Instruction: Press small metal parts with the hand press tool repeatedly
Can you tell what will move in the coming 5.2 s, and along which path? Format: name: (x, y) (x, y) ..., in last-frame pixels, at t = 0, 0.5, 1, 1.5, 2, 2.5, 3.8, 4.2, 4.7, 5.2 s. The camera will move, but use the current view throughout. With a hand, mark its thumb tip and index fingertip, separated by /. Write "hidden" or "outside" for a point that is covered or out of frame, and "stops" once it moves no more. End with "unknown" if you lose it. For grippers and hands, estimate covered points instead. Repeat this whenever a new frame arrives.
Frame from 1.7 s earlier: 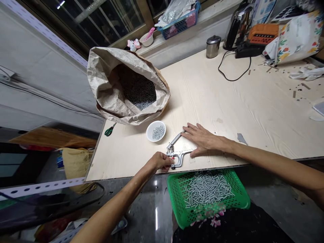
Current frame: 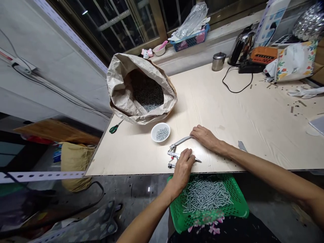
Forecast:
silver hand press pliers: (177, 156) (179, 156) (179, 155) (179, 156) (179, 155) (179, 155) (179, 156) (180, 159) (180, 159) (184, 154)
small metal pin: hidden hidden hidden hidden hidden (161, 130) (171, 160) (173, 164) (173, 165) hidden
left hand: (194, 160)/(197, 158) (169, 158)/(167, 161) (171, 158)/(170, 161) (164, 148)/(165, 149) (160, 133)/(160, 134) (162, 136)/(162, 133) (174, 161)/(171, 163) (175, 166)/(169, 166) (176, 165)/(169, 167) (188, 159)/(189, 145)
right hand: (193, 135)/(192, 138) (192, 133)/(191, 137) (192, 133)/(191, 136) (192, 134)/(191, 137) (191, 133)/(189, 136) (189, 137)/(188, 135) (190, 154)/(190, 157) (188, 163)/(184, 147) (189, 161)/(182, 144) (190, 160)/(183, 144)

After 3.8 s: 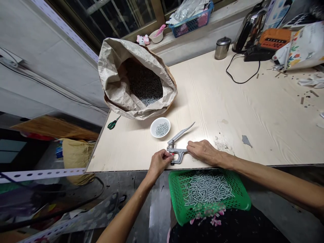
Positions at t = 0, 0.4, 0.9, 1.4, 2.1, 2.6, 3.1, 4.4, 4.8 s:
silver hand press pliers: (180, 152) (180, 155) (180, 155) (185, 150) (191, 148) (181, 154) (180, 154) (174, 151) (174, 151)
left hand: (174, 157)/(171, 159) (176, 161)/(169, 162) (176, 161)/(169, 162) (188, 155)/(190, 141) (190, 151)/(189, 147) (175, 159)/(171, 164) (171, 159)/(170, 164) (188, 163)/(188, 153) (167, 154)/(165, 159)
right hand: (191, 149)/(191, 152) (189, 159)/(184, 143) (190, 156)/(182, 139) (191, 156)/(183, 139) (195, 152)/(194, 146) (192, 157)/(191, 152) (192, 152)/(193, 154) (188, 130)/(187, 134) (189, 130)/(187, 135)

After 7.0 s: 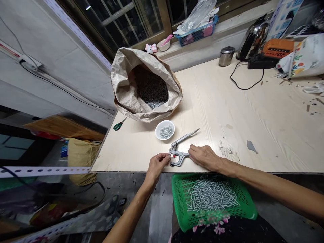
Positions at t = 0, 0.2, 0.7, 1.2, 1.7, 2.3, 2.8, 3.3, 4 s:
silver hand press pliers: (181, 155) (181, 153) (182, 153) (182, 155) (183, 157) (183, 157) (183, 157) (184, 157) (193, 149)
small metal pin: (170, 156) (173, 157) (174, 158) (174, 161) (175, 164) (175, 164) (176, 164) (176, 165) hidden
left hand: (172, 156)/(171, 157) (174, 156)/(173, 158) (178, 157)/(174, 159) (179, 163)/(174, 163) (180, 167)/(174, 167) (180, 166)/(175, 167) (178, 163)/(173, 169) (173, 158)/(171, 166) (198, 153)/(194, 149)
right hand: (191, 154)/(192, 155) (193, 153)/(192, 156) (194, 152)/(193, 156) (192, 153)/(194, 155) (192, 155)/(194, 156) (196, 161)/(187, 138) (196, 157)/(190, 144) (195, 156)/(189, 143) (199, 152)/(198, 148)

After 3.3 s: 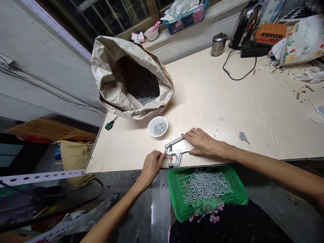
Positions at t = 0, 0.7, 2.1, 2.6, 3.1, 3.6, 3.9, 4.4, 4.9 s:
silver hand press pliers: (178, 153) (187, 145) (186, 145) (185, 146) stops
small metal pin: hidden hidden hidden hidden hidden hidden (161, 135) (176, 151) (177, 154)
left hand: (168, 155)/(165, 163) (192, 148)/(188, 144) (171, 151)/(173, 148) (174, 161)/(174, 162) (160, 125)/(162, 127) (158, 125)/(161, 126) (161, 137)/(163, 136) (178, 150)/(177, 152) (180, 153)/(177, 157)
right hand: (189, 151)/(182, 139) (193, 147)/(192, 143) (195, 122)/(195, 126) (195, 122)/(195, 126) (195, 122)/(194, 126) (195, 121)/(194, 125) (193, 131)/(194, 131) (193, 146)/(195, 149) (193, 145)/(194, 149)

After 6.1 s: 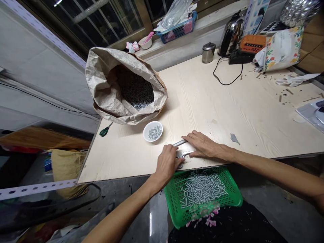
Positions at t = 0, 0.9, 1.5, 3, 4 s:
silver hand press pliers: (181, 153) (174, 149) stops
left hand: (183, 157)/(180, 152) (189, 153)/(193, 147) (169, 152)/(166, 155) (163, 159)/(165, 159) (156, 128)/(157, 127)
right hand: (188, 156)/(182, 140) (193, 149)/(190, 137) (191, 128)/(189, 131) stops

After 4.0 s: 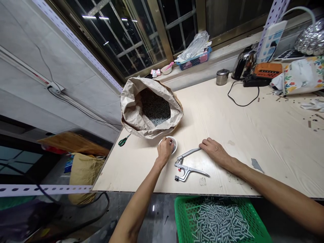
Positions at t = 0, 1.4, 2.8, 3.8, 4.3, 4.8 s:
silver hand press pliers: (186, 169) (189, 172) (191, 174) (188, 169) (188, 169) (194, 155)
small metal pin: hidden (181, 178) hidden hidden (175, 173) hidden
left hand: (171, 142)/(172, 141) (182, 178)/(179, 181) (194, 179)/(193, 167) (189, 178)/(191, 175) (175, 174)/(177, 173) (188, 184)/(191, 183)
right hand: (205, 147)/(202, 150) (203, 169)/(202, 175) (203, 177)/(195, 163) (201, 154)/(192, 151) (195, 166)/(195, 168) (201, 152)/(202, 154)

